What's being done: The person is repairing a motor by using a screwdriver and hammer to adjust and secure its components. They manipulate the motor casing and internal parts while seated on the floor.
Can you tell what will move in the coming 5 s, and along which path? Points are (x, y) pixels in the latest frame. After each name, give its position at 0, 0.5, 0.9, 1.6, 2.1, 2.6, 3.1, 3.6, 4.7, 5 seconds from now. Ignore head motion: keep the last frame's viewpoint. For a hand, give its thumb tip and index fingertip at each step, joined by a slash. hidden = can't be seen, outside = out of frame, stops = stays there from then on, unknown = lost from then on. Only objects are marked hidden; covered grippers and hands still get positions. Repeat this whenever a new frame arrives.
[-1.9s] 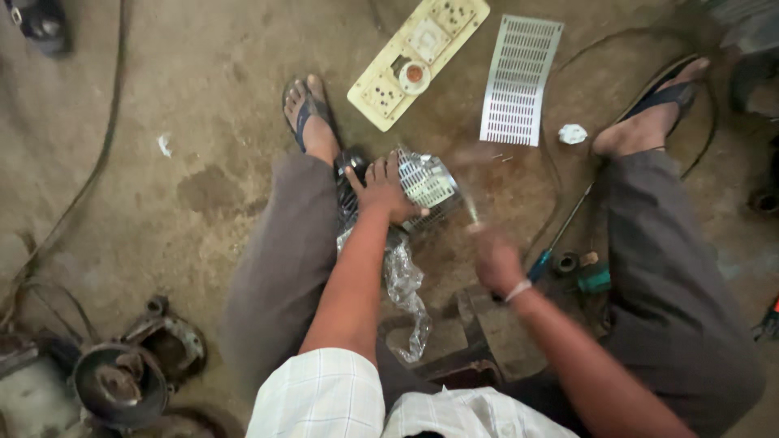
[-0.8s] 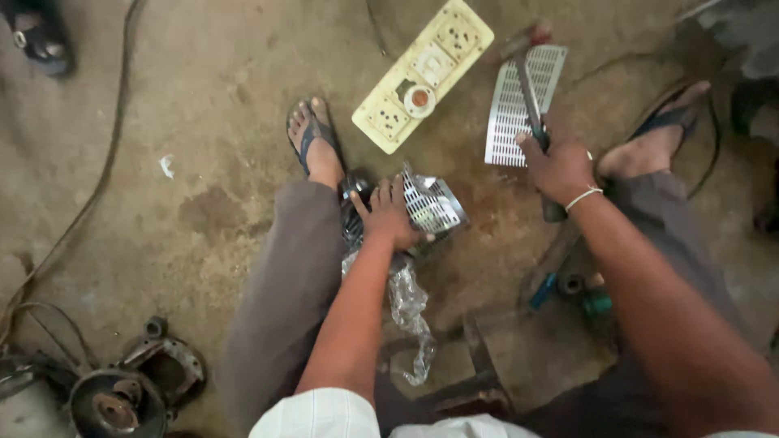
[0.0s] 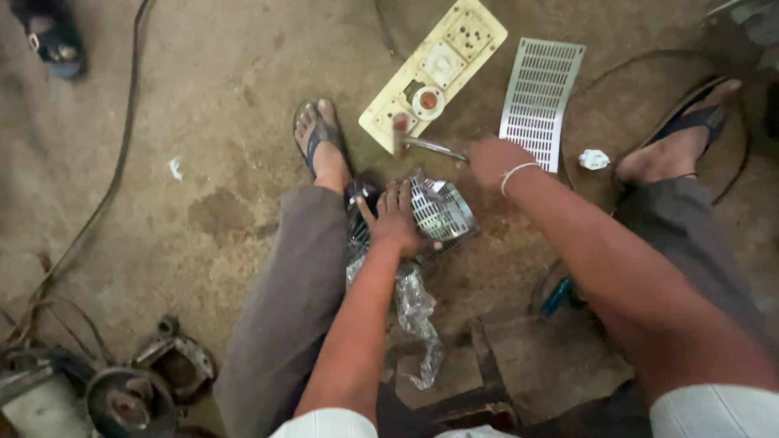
hammer with reddish head: (448, 152) (470, 135) (475, 177) (497, 179) (487, 235) (499, 240) (524, 238) (544, 270) (554, 194) (527, 219)
right hand: (472, 159)/(469, 154) (483, 168)/(481, 153) (480, 185)/(475, 164) (504, 205)/(499, 178) (487, 253)/(493, 238) (495, 254)/(508, 249) (502, 254)/(511, 275) (495, 282)/(505, 279) (514, 223)/(532, 221) (493, 245)/(501, 257)

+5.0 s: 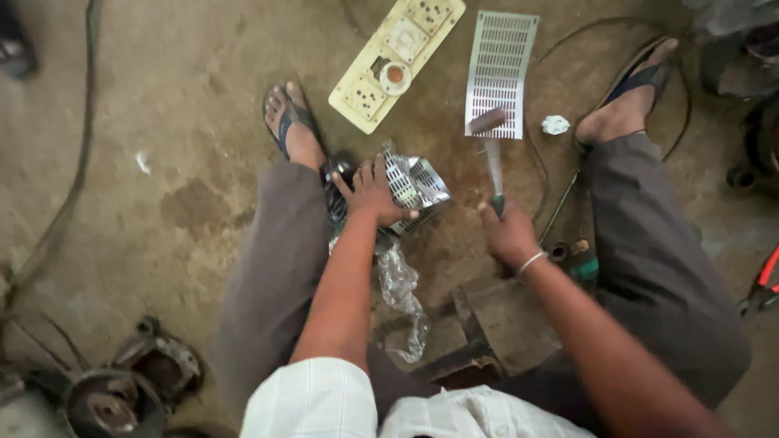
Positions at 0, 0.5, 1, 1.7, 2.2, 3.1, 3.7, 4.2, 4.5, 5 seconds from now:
hammer with reddish head: (497, 186) (547, 238) (611, 250) (494, 238) (473, 229) (494, 210) (533, 228) (452, 229) (507, 202) (513, 209)
motor with slotted metal guard: (377, 202) (377, 202) (373, 222) (378, 208) (378, 209) (382, 207) (382, 211) stops
left hand: (418, 218)/(375, 152) (418, 207)/(371, 147) (419, 229)/(398, 197) (424, 228)/(379, 154) (423, 216)/(380, 160) (428, 217)/(381, 160) (427, 223)/(381, 165) (425, 216)/(381, 159) (428, 222)/(382, 165) (423, 213)/(382, 155)
right hand: (467, 214)/(476, 226) (526, 253)/(531, 259) (583, 261)/(581, 271) (471, 239)/(482, 264) (461, 231)/(471, 237) (491, 216)/(485, 233) (521, 216)/(503, 227) (453, 220)/(454, 242) (499, 198)/(481, 223) (506, 205)/(498, 223)

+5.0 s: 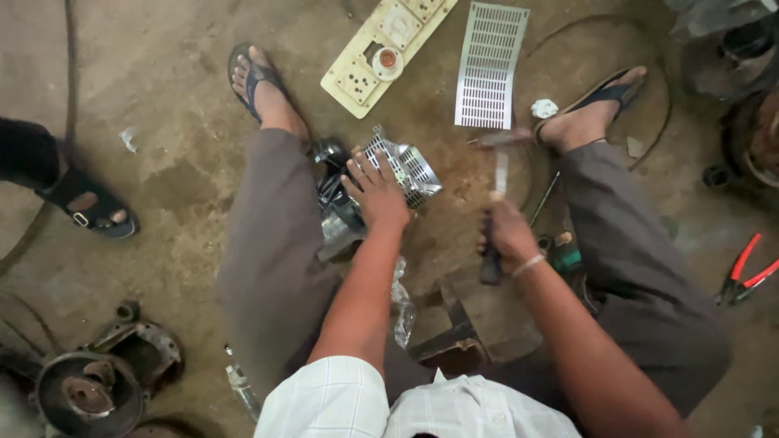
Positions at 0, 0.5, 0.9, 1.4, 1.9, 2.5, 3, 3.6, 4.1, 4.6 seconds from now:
hammer with reddish head: (499, 198) (462, 226) (460, 252) (514, 209) (529, 239) (453, 246) (475, 236) (558, 235) (500, 264) (459, 242)
left hand: (412, 202)/(373, 142) (407, 200)/(381, 142) (412, 196)/(381, 136) (417, 211)/(384, 149) (417, 211)/(380, 148) (410, 208)/(379, 147) (414, 216)/(379, 150) stops
right hand: (493, 195)/(484, 212) (445, 221)/(446, 229) (449, 253)/(451, 259) (496, 196)/(504, 203) (498, 232)/(504, 237) (450, 236)/(463, 228) (461, 240)/(470, 237) (514, 218)/(525, 222) (475, 242)/(473, 242) (452, 237)/(455, 243)

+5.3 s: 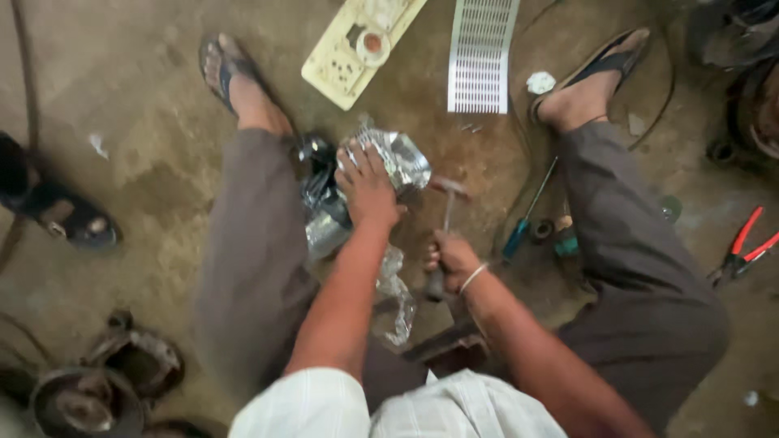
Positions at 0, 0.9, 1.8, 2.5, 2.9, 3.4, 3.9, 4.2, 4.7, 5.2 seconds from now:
hammer with reddish head: (444, 232) (486, 202) (525, 184) (455, 204) (477, 206) (533, 221) (519, 207) (506, 199) (499, 216) (503, 200)
motor with slotted metal guard: (359, 193) (358, 197) (358, 200) (355, 199) (356, 191) (360, 196) (369, 216) (378, 240) (379, 239) (385, 249)
left hand: (404, 210)/(366, 144) (404, 209)/(364, 145) (402, 211)/(361, 149) (402, 209)/(361, 147) (404, 205)/(370, 155) (332, 114)/(318, 120) (348, 162)/(332, 148) (391, 208)/(370, 181) (384, 204)/(375, 201) (390, 210)/(373, 218)
right hand: (440, 235)/(444, 236) (466, 206)/(473, 202) (500, 191)/(508, 184) (441, 210)/(447, 200) (459, 220)/(473, 220) (517, 235)/(520, 232) (497, 211)/(503, 215) (483, 202)/(485, 203) (474, 206)/(478, 210) (470, 184)/(476, 198)

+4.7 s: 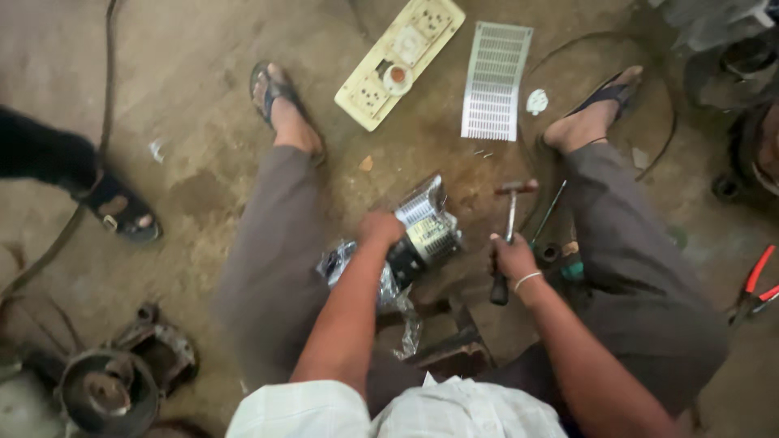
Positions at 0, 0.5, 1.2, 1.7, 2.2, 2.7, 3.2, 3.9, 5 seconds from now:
hammer with reddish head: (509, 236) (514, 223) (514, 223) (517, 219) (467, 217) (446, 183) (520, 128) (476, 162) (440, 192)
motor with slotted metal guard: (394, 252) (399, 262) (365, 253) (367, 238) stops
left hand: (401, 220)/(393, 217) (407, 225)/(390, 232) (348, 231)/(351, 242) (378, 208)/(322, 184) (388, 196)/(331, 181) (389, 197)/(334, 182) (390, 198)/(335, 184) (389, 198)/(334, 183) (383, 208)/(329, 191)
right hand: (485, 224)/(490, 229) (483, 205)/(488, 220) (438, 163)/(450, 187) (501, 215)/(528, 213) (454, 216)/(452, 197) (446, 189)/(450, 194) (492, 159)/(492, 155) (457, 162)/(459, 167) (426, 185)/(430, 184)

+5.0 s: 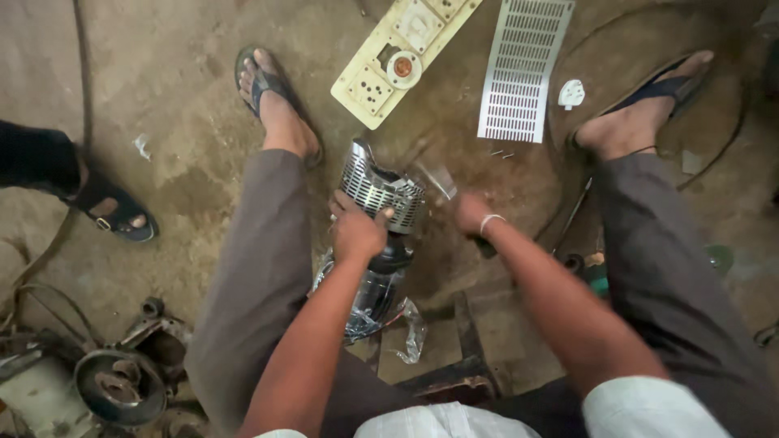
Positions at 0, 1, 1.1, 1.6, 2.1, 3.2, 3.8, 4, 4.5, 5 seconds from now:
hammer with reddish head: (453, 196) (470, 193) (486, 203) (443, 218) (512, 171) (463, 191) (465, 177) (477, 170) (461, 200) (451, 229)
motor with slotted metal guard: (374, 247) (374, 243) (377, 238) stops
left hand: (389, 211)/(330, 191) (394, 205)/(334, 185) (396, 204)/(336, 184) (398, 200)/(336, 181) (399, 201)/(338, 182) (404, 198)/(339, 179) stops
right hand: (437, 186)/(442, 182) (457, 195)/(470, 194) (470, 206)/(478, 207) (440, 219)/(451, 211) (500, 161)/(492, 173) (459, 187)/(469, 214) (472, 168)/(475, 191) (475, 170)/(478, 194) (460, 206)/(467, 224) (446, 227)/(455, 220)

